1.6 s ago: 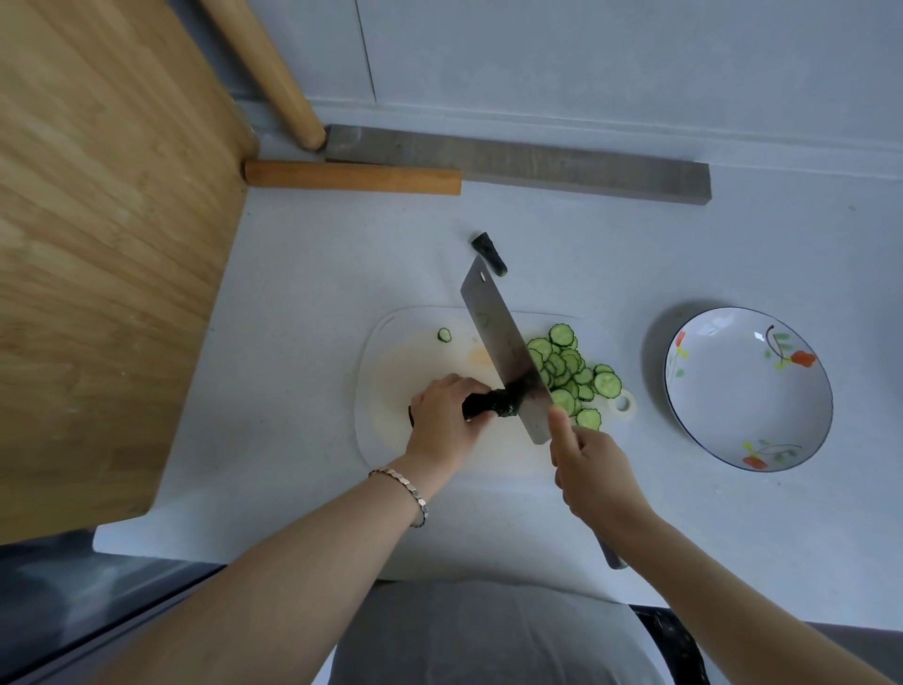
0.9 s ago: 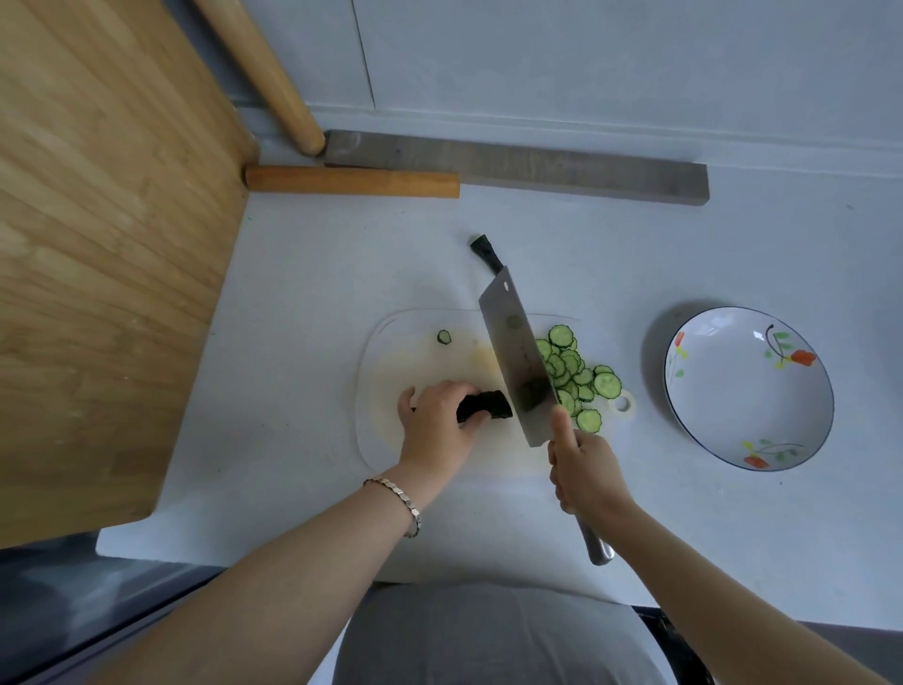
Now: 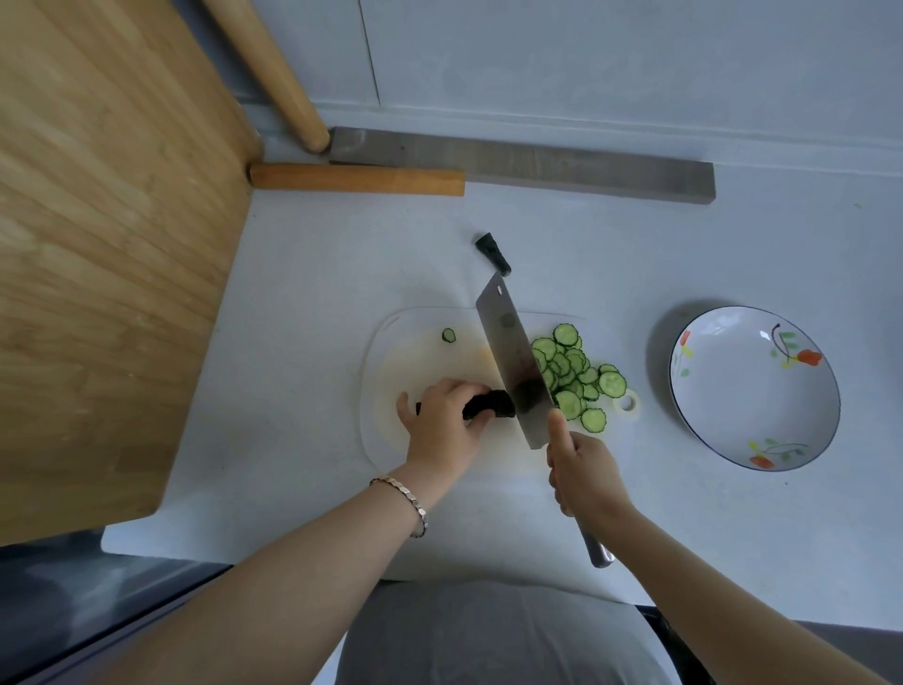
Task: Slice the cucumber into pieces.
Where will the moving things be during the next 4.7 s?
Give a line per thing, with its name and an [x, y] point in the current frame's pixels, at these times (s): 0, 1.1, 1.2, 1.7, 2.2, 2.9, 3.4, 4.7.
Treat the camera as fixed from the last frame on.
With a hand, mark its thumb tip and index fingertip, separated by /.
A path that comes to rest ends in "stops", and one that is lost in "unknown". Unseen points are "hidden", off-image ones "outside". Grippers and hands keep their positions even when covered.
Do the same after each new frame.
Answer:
steel cleaver: [516, 362] [527, 355] [529, 351] [507, 356] [526, 350] [514, 351] [526, 362] [549, 356]
left hand: [485, 404]/[488, 392] [491, 400]/[491, 385] [490, 400]/[488, 386] [492, 402]/[493, 394] [494, 401]/[494, 389] [492, 400]/[496, 389] [487, 406]/[489, 392] [489, 376]/[483, 357]
right hand: [548, 408]/[558, 462] [559, 400]/[567, 455] [566, 401]/[576, 458] [541, 407]/[563, 458] [565, 402]/[576, 460] [550, 406]/[567, 459] [560, 408]/[572, 464] [587, 406]/[602, 465]

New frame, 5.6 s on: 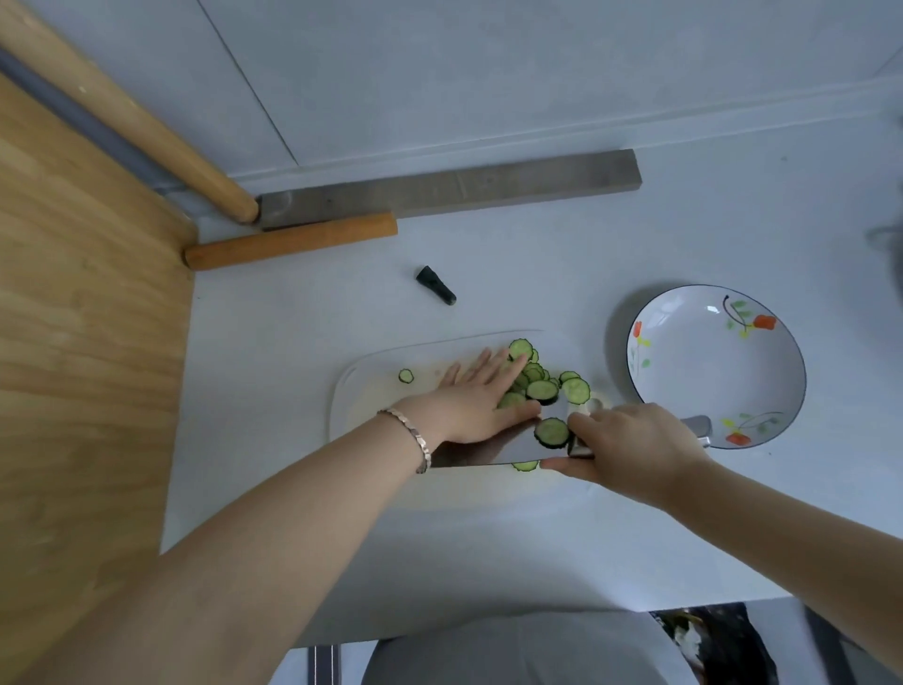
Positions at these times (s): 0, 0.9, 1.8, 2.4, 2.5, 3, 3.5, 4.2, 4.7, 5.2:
steel cleaver: [505, 443] [506, 447] [511, 453] [515, 403] [515, 381] [472, 404] [469, 386] [452, 397] [456, 387] [441, 395]
dark green cucumber: hidden hidden hidden [435, 447] [435, 447] [416, 447] [438, 441] [438, 444] stops
bunch of cucumber slices: [536, 386] [533, 382] [554, 388] [516, 400] stops
left hand: [537, 408]/[526, 354] [508, 353]/[499, 307] [568, 408]/[551, 352] [373, 324]/[377, 299] [395, 370]/[395, 345] [411, 448]/[417, 425] [436, 447]/[445, 430] stops
right hand: [544, 452]/[600, 449] [574, 449]/[623, 447] [547, 451]/[594, 436] [577, 441]/[628, 474] [570, 430]/[609, 473] [517, 438]/[540, 490] [513, 426]/[537, 483] [495, 439]/[526, 486] [498, 429]/[522, 483] [480, 438]/[514, 486]

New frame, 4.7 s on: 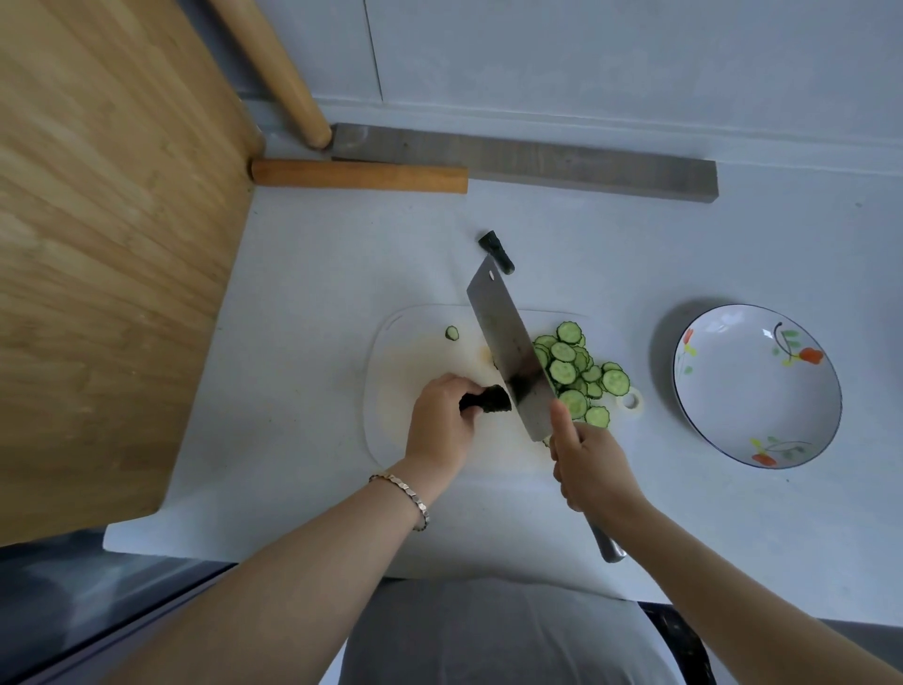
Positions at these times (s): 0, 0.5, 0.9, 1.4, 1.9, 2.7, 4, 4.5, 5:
right hand: [548, 398]/[560, 454] [528, 403]/[551, 455] [553, 398]/[565, 454] [537, 403]/[562, 455] [551, 400]/[564, 455] [550, 400]/[559, 457] [539, 407]/[557, 459] [544, 400]/[551, 455] [533, 403]/[554, 454]

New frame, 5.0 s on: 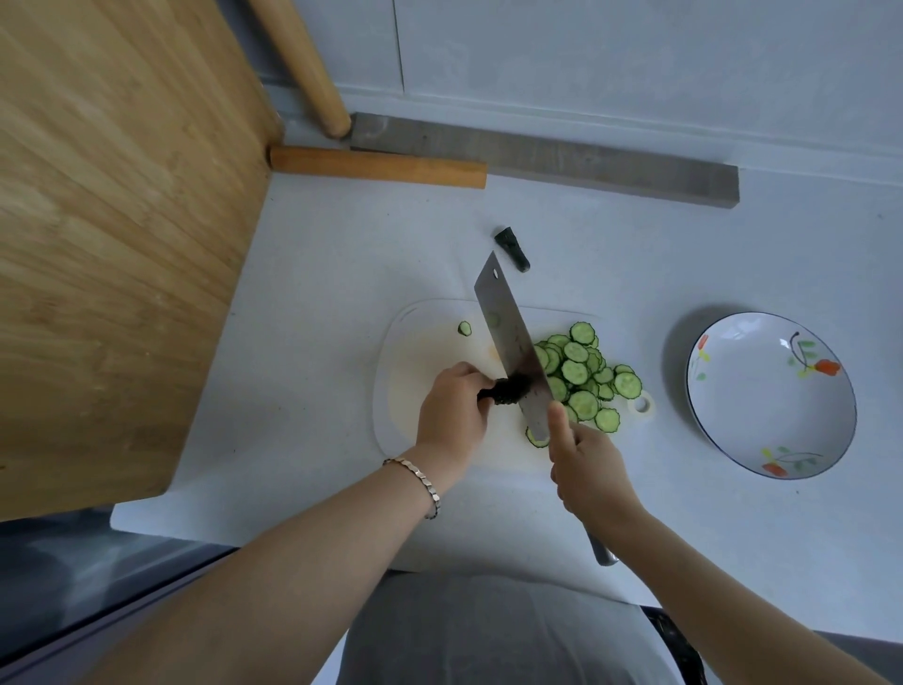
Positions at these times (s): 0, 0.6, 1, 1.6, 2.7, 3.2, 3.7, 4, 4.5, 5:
steel cleaver: [515, 349] [521, 345] [509, 355] [517, 343] [519, 345] [527, 354] [557, 383] [573, 398] [556, 415] [550, 420]
bunch of cucumber slices: [584, 374] [584, 374] [584, 374] [584, 374] [584, 374] [584, 374] [586, 379] [585, 376] [595, 359] [591, 360]
left hand: [484, 390]/[493, 382] [475, 393]/[483, 381] [475, 396]/[487, 390] [481, 390]/[490, 380] [480, 391]/[490, 379] [482, 393]/[491, 383] [589, 405]/[584, 324] [582, 415]/[576, 347] [603, 359]/[585, 297] [567, 351]/[567, 303]
right hand: [546, 402]/[564, 455] [557, 398]/[563, 457] [533, 405]/[550, 456] [552, 400]/[562, 454] [552, 398]/[558, 455] [550, 399]/[552, 452] [588, 419]/[627, 443] [585, 431]/[627, 425] [603, 431]/[654, 451] [610, 441]/[658, 461]

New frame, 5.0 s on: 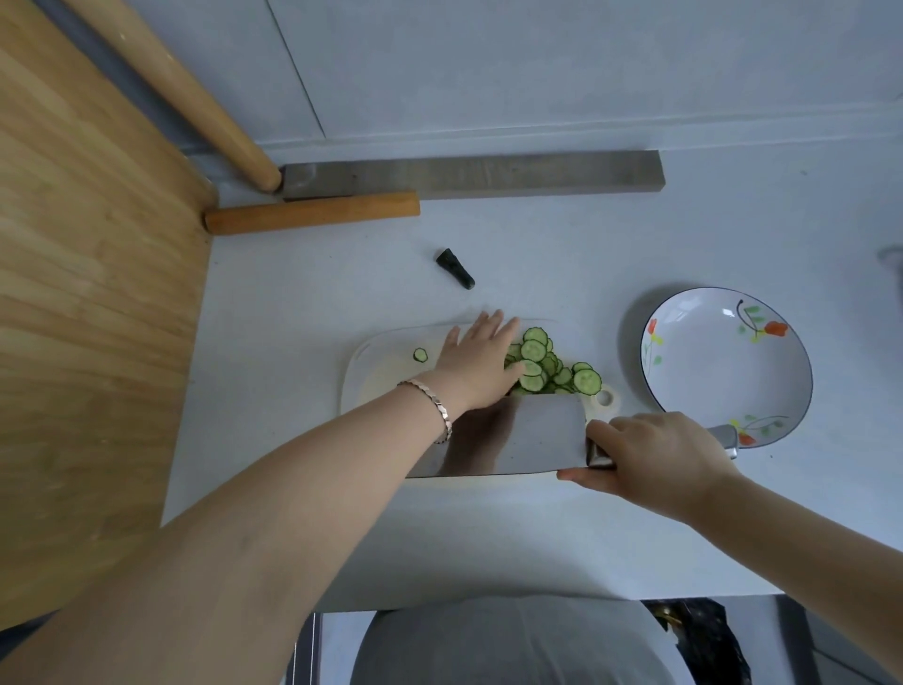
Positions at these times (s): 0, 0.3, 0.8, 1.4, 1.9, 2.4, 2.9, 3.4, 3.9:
steel cleaver: [505, 435] [513, 403] [491, 384] [480, 379] [479, 377] [491, 371] [468, 375] [481, 375] [462, 369]
dark green cucumber: hidden [449, 420] [439, 422] [438, 421] [425, 427] [459, 419] stops
left hand: [518, 360]/[513, 312] [422, 295]/[430, 271] [432, 430]/[434, 407] [427, 428]/[435, 405] [414, 434]/[420, 412] [451, 421]/[457, 405] stops
right hand: [559, 447]/[618, 455] [576, 446]/[624, 463] [531, 423]/[546, 479] [512, 419]/[518, 478] [509, 417]/[514, 474] [528, 411]/[545, 473] [506, 419]/[534, 472] [511, 419]/[521, 472] [501, 415]/[522, 467]

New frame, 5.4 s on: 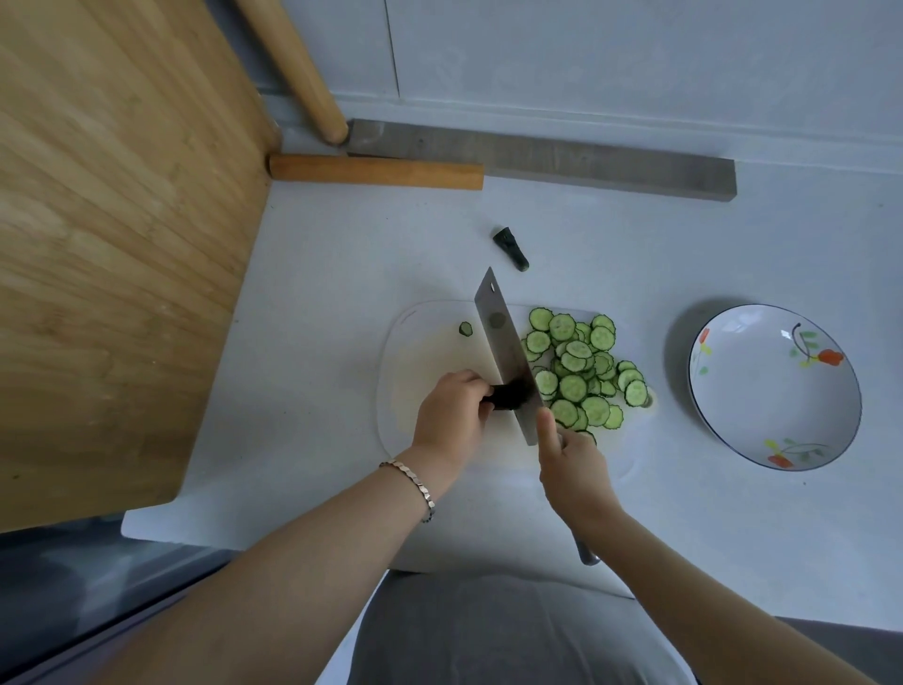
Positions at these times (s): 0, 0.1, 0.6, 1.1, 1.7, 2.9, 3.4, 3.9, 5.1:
steel cleaver: [509, 357] [515, 357] [520, 350] [527, 353] [511, 352] [520, 355] [520, 349] [530, 353] [516, 353]
right hand: [537, 409]/[555, 460] [542, 406]/[552, 458] [553, 400]/[567, 454] [553, 399]/[559, 455] [540, 405]/[563, 455] [547, 404]/[553, 454] [554, 400]/[566, 454] [557, 398]/[556, 448] [551, 408]/[563, 461]

